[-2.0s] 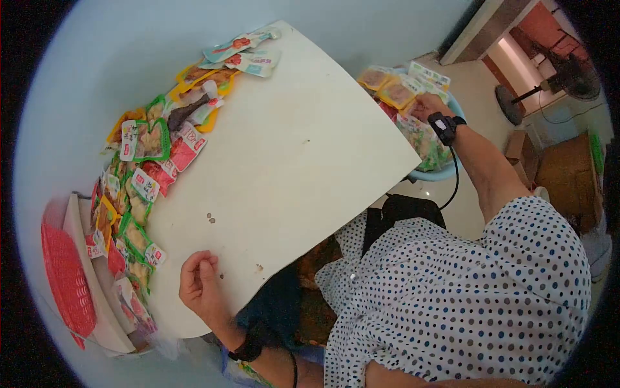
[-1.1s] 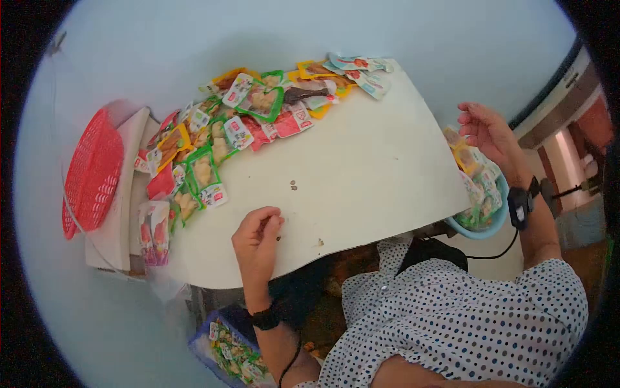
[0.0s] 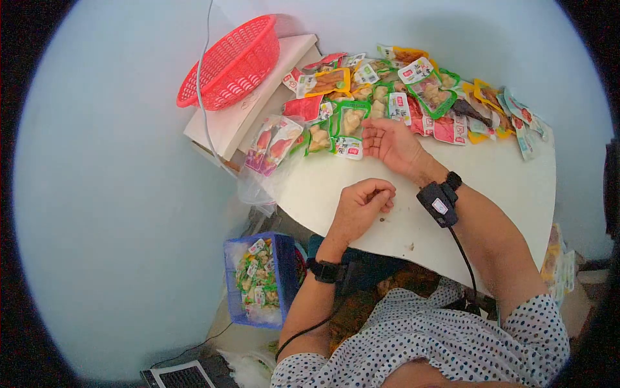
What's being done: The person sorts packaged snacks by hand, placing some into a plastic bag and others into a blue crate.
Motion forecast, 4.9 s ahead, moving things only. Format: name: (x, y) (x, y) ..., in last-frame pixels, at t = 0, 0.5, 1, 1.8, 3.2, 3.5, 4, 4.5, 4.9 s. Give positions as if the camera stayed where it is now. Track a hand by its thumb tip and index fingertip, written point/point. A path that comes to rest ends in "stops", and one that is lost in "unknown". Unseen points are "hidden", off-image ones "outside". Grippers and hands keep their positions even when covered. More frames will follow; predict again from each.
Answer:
clear zip bag with red seal line: hidden hidden hidden (269, 311) (273, 306) (268, 306) (260, 307) stops
left hand: (387, 193)/(393, 193) (382, 200)/(387, 196) (251, 264)/(254, 261) (281, 312)/(273, 317) (268, 323)/(267, 322) (263, 323)/(261, 321) (252, 322)/(252, 320) (249, 327)/(249, 325) (248, 324)/(246, 318)
right hand: (373, 119)/(365, 124) (373, 118)/(362, 122) (357, 138)/(352, 141) (359, 150)/(357, 146) (366, 143)/(363, 137) stops

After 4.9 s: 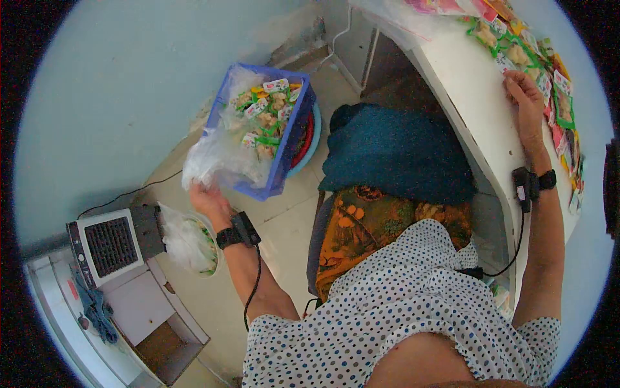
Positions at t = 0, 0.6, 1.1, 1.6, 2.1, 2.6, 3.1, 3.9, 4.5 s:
clear zip bag with red seal line: (218, 160) (296, 95) (467, 32) (521, 43) (528, 58) (503, 42) (501, 47) (495, 46) (489, 45)
yellow snack packet with white label: hidden (505, 8) (505, 8) (505, 8) (505, 8) (504, 10) (522, 34) (555, 103) (553, 110)
green snack packet with pale pieces: (516, 56) (516, 56) (516, 56) (516, 56) (516, 56) (516, 56) (515, 54) (542, 107) (542, 111)
long red packet with white label: hidden hidden hidden hidden hidden hidden hidden (529, 41) (504, 40)
green snack packet with white top: hidden hidden hidden hidden hidden (530, 42) (536, 48) (558, 46) (526, 35)
large green packet with white label: (563, 100) (563, 100) (563, 100) (563, 100) (563, 100) (563, 100) (563, 100) (559, 102) (549, 104)
left hand: (198, 180)/(197, 170) (241, 107)/(250, 90) (432, 10)/(432, 0) (507, 38)/(509, 30) (514, 49)/(522, 46) (508, 5)/outside (532, 34)/(511, 24) (570, 113)/(552, 75) (521, 14)/(508, 0)
right hand: (509, 79)/(505, 73) (513, 86)/(510, 82) (526, 72)/(507, 65) (535, 58)/(524, 54) (532, 60)/(524, 51) (509, 63)/(503, 54) (509, 63)/(507, 64) (495, 71)/(488, 60) (499, 72)/(499, 64)

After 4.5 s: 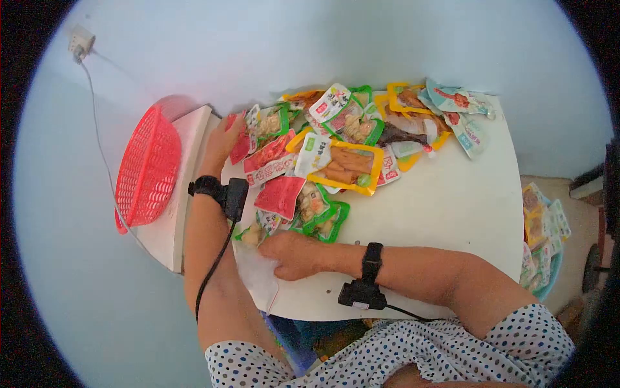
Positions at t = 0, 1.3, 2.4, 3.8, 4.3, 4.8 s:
clear zip bag with red seal line: (258, 272) (268, 287) (270, 297) (264, 292) (267, 292) (260, 286)
yellow snack packet with white label: (339, 163) (385, 188) (399, 198) (401, 200) (428, 218) (437, 223)
green snack packet with pale pieces: (323, 215) (323, 215) (323, 215) (331, 217) (347, 222) (346, 222)
small green snack packet: (257, 231) hidden (255, 238) (279, 217) (308, 214) (303, 218)
small red snack packet: (281, 195) (281, 195) (281, 195) (309, 207) (338, 184) (333, 188)
long red packet with white label: (271, 159) (305, 170) (306, 169) (306, 169) (318, 163) (310, 163)
red snack packet: (236, 134) (291, 113) (262, 139) (262, 139) (262, 139) (265, 130)
green snack packet with white top: (268, 123) (320, 127) (320, 133) (320, 133) (320, 133) (319, 128)
large green packet with white label: (347, 116) (368, 114) (376, 113) stops
yellow packet of brown snacks: hidden (345, 153) (363, 162) (366, 163) (390, 174) (394, 175)
left hand: (244, 125)/(232, 119) (303, 114)/(290, 113) (259, 194)/(261, 186) (286, 232)/(267, 200) (302, 219)/(292, 195) (262, 123)/(252, 123)
right hand: (279, 270)/(274, 259) (274, 270)/(255, 255) (280, 281)/(267, 274) (277, 283)/(268, 271) (277, 285)/(265, 272) (277, 283)/(270, 269)

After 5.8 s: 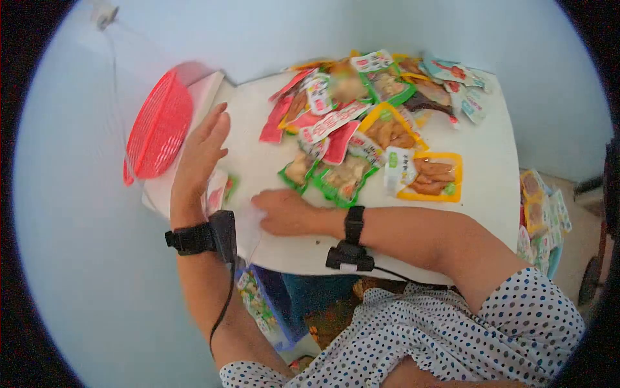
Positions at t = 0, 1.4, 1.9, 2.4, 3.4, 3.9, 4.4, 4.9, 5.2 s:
clear zip bag with red seal line: (247, 228) (245, 158) (270, 123) (269, 124) (296, 105) (306, 97) (253, 151) (233, 220) (237, 222)
crumpled clear plastic bags: hidden (234, 189) (230, 194) (222, 184) (190, 174) (217, 102) (236, 111) stops
left hand: (226, 116)/(223, 109) (248, 192)/(237, 176) (243, 197)/(229, 181) (215, 200)/(231, 176) (215, 176)/(200, 167) (226, 122)/(202, 109) (232, 192)/(241, 191) (221, 250)/(227, 250) (224, 257)/(228, 255)
right hand: (266, 221)/(261, 208) (251, 143)/(254, 147) (276, 93)/(274, 99) (279, 96)/(271, 96) (297, 78)/(288, 83) (303, 57)/(289, 61) (250, 110)/(228, 133) (234, 165)/(252, 175) (247, 146)/(252, 155)

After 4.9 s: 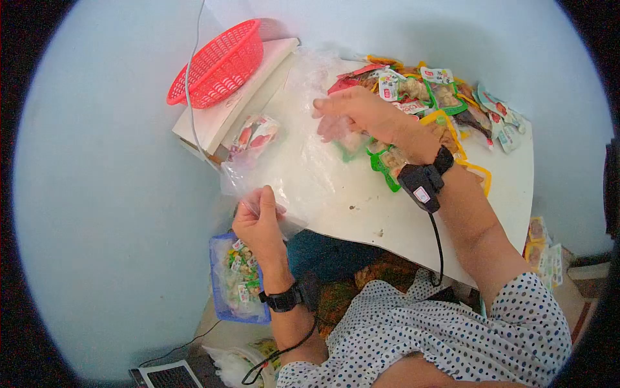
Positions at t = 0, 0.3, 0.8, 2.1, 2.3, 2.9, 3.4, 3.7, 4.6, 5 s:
clear zip bag with red seal line: (291, 160) (291, 165) (293, 175) (224, 196) (210, 184) (278, 147) (310, 155) (315, 163) (330, 168) (338, 167)
green snack packet with pale pieces: (388, 164) (388, 164) (388, 164) (388, 164) (388, 164) (388, 164) (388, 164) (388, 164) (388, 164) (403, 163)
left hand: (265, 188)/(269, 191) (264, 197)/(266, 197) (264, 204)/(272, 204) (205, 222)/(211, 225) (205, 231)/(197, 235) (304, 181)/(298, 182) (356, 194)/(343, 189) (344, 191)/(338, 191) (350, 207)/(341, 186) (345, 194)/(343, 187)
right hand: (318, 106)/(322, 125) (327, 99)/(326, 110) (323, 98)/(328, 112) (314, 139)/(321, 138) (304, 138)/(315, 138) (304, 151)/(320, 166) (357, 164)/(362, 177) (368, 172)/(374, 181) (367, 178)/(373, 183) (426, 154)/(417, 145)

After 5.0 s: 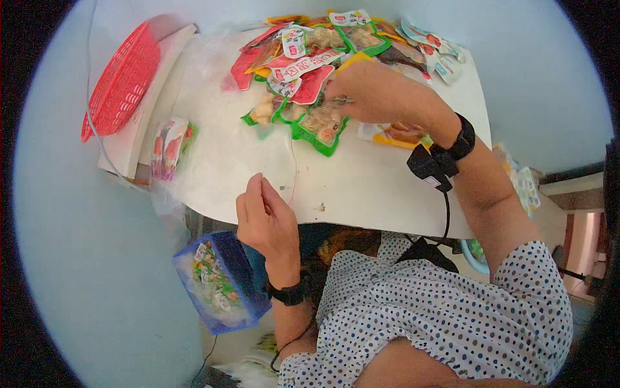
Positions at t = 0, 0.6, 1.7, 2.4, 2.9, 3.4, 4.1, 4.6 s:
clear zip bag with red seal line: (247, 155) (235, 154) (231, 162) (227, 163) (230, 166) (228, 164) (220, 168) (225, 164)
green snack packet with pale pieces: (322, 126) (315, 144) (296, 153) (286, 162) (301, 134) (309, 142) (241, 208) (230, 199)
left hand: (264, 183)/(259, 176) (257, 169)/(252, 164) (258, 169)/(253, 164) (253, 170)/(248, 165) (255, 171)/(249, 167) (256, 171)/(250, 166) (269, 175)/(261, 170) (282, 172)/(274, 165)
right hand: (350, 107)/(338, 99) (346, 131)/(330, 109) (329, 146)/(316, 124) (335, 159)/(319, 142) (332, 109)/(317, 109) (337, 131)/(332, 120) (305, 167)/(282, 156) (292, 165)/(281, 157)

